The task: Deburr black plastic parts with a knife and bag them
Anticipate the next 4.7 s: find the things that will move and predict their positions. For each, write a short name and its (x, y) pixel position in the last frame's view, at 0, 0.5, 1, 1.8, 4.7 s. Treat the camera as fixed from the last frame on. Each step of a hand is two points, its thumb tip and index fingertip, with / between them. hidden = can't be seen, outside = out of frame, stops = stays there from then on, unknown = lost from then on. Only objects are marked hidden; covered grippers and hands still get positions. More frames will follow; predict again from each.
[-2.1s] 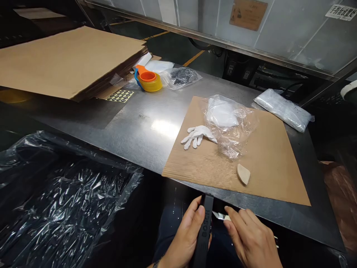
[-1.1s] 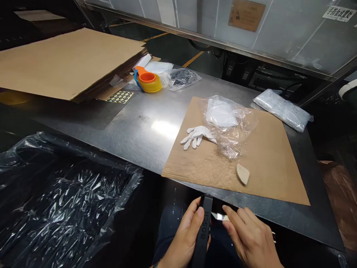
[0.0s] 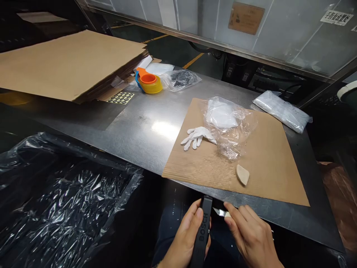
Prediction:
metal utility knife: (225, 214) (224, 215) (227, 209) (229, 209) (219, 177)
right hand: (229, 219)/(225, 204) (228, 220)/(223, 206) (229, 214)/(226, 198) (232, 215)/(227, 200) (233, 122)/(231, 122)

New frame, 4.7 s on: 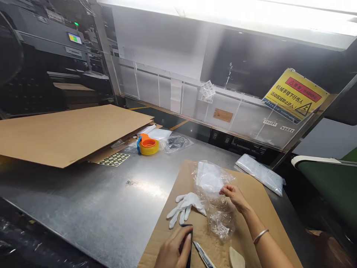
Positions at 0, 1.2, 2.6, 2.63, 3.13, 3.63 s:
small clear plastic bag: (218, 197) (197, 232) (178, 265) (177, 265) (174, 258) (172, 262)
right hand: (220, 188)/(219, 188) (207, 223)/(206, 235) outside outside outside outside

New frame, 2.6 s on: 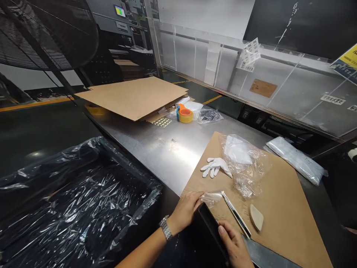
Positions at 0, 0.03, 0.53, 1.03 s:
long black plastic part: (213, 229) (214, 230) (214, 219) (214, 212)
right hand: (220, 227)/(212, 229) (220, 226)/(212, 229) (218, 224)/(215, 216) (219, 207)/(216, 203)

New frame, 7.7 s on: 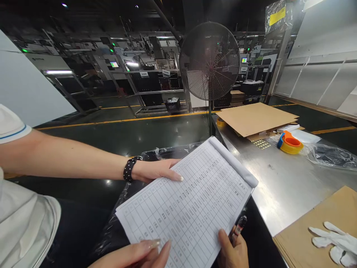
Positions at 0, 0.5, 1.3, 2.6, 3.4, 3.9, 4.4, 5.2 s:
pad of printed forms: (189, 207) (215, 216) (275, 216) (265, 201) stops
black pen: (239, 228) (277, 234) outside (337, 248) (337, 250) (336, 250) (332, 246) (331, 245)
right hand: (223, 228)/(217, 216) (260, 235)/(254, 221) (341, 227)/(339, 226) (297, 218)/(299, 223) (299, 220)/(308, 237) (299, 221)/(307, 237) (296, 218)/(304, 235) (297, 220)/(306, 237)

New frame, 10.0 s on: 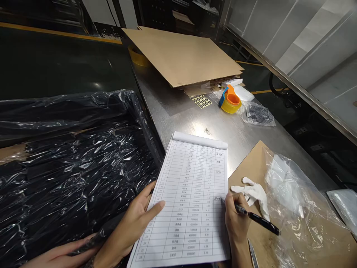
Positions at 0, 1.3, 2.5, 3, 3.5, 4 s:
pad of printed forms: (187, 201) (192, 200) (193, 205) (193, 197) (192, 198) (193, 204)
black pen: (252, 216) (252, 218) outside outside (259, 256) (255, 251)
left hand: (168, 196)/(165, 178) outside/(195, 228) (162, 215)/(173, 203) (172, 231)/(175, 216) (170, 222)/(177, 205) (180, 161)/(186, 153)
right hand: (230, 194)/(231, 209) (230, 194)/(231, 206) (267, 248)/(263, 229) (260, 237)/(256, 220) (247, 225)/(245, 211) (242, 222)/(239, 210)

